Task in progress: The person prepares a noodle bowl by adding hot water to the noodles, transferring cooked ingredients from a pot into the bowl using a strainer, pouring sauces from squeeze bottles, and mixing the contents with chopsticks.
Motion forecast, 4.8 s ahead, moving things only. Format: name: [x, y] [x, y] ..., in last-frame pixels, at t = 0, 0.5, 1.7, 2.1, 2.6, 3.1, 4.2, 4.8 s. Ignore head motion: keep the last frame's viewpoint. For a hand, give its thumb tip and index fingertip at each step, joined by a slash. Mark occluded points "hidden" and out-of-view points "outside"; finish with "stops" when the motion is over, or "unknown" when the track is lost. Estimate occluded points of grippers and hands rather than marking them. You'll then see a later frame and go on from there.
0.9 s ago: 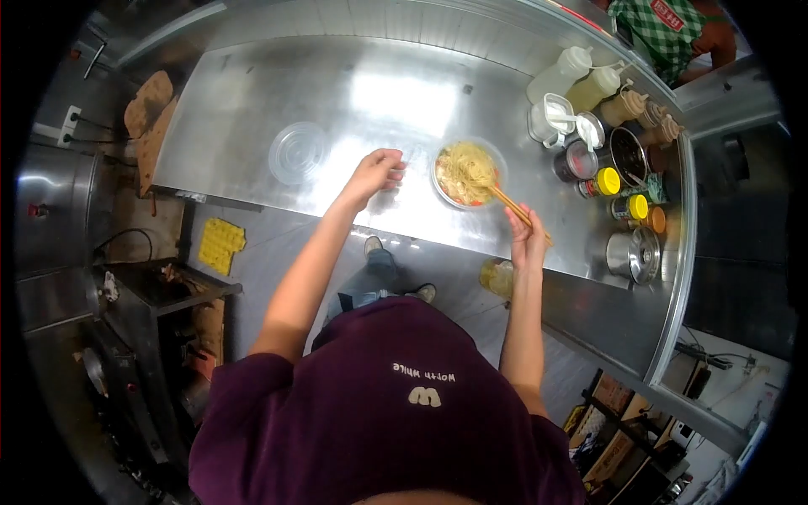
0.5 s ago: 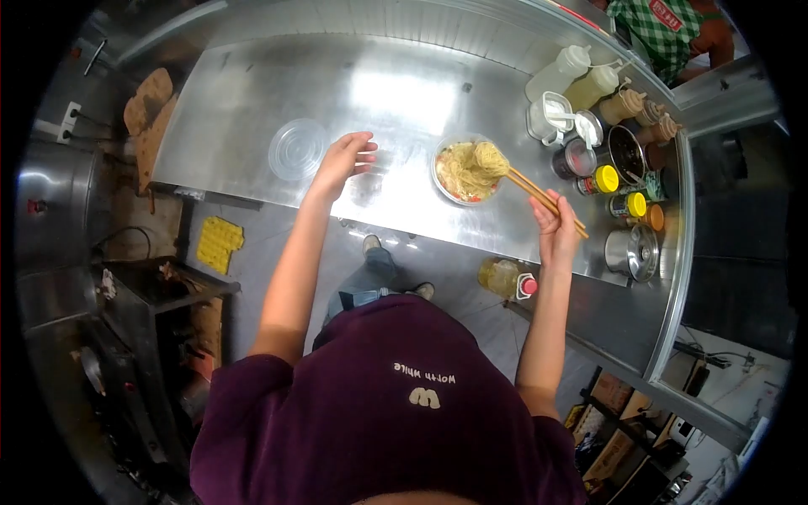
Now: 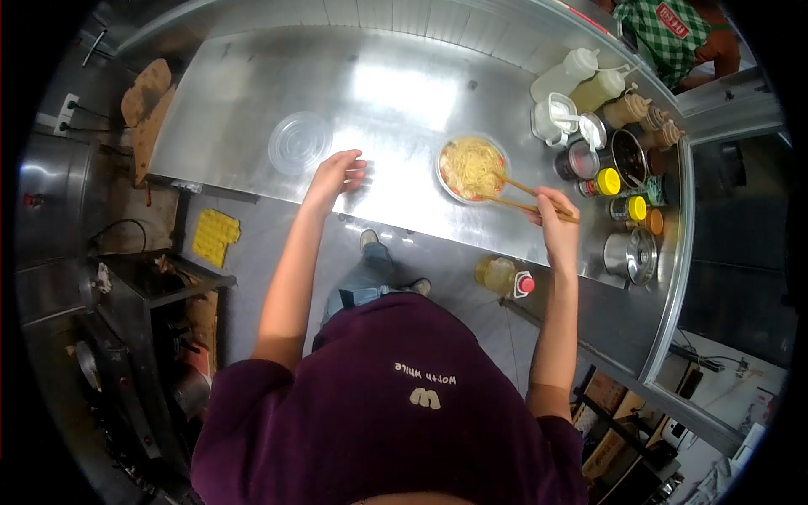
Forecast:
pair of wooden chopsticks: [532, 202] [520, 203] [547, 199] [552, 208] [517, 185] [520, 185] [523, 186] [532, 204]
left hand: [352, 155]/[361, 156] [349, 171]/[358, 170] [351, 175]/[357, 175] [352, 177]/[359, 178] [354, 180]/[360, 180] [354, 184]/[360, 183] [357, 189]/[364, 190] [360, 190]/[366, 191]
right hand: [543, 195]/[536, 192] [534, 200]/[524, 198] [567, 198]/[555, 194] [569, 204]/[559, 203] [522, 178]/[517, 176] [527, 176]/[522, 177] [531, 179]/[525, 177] [558, 206]/[549, 200]

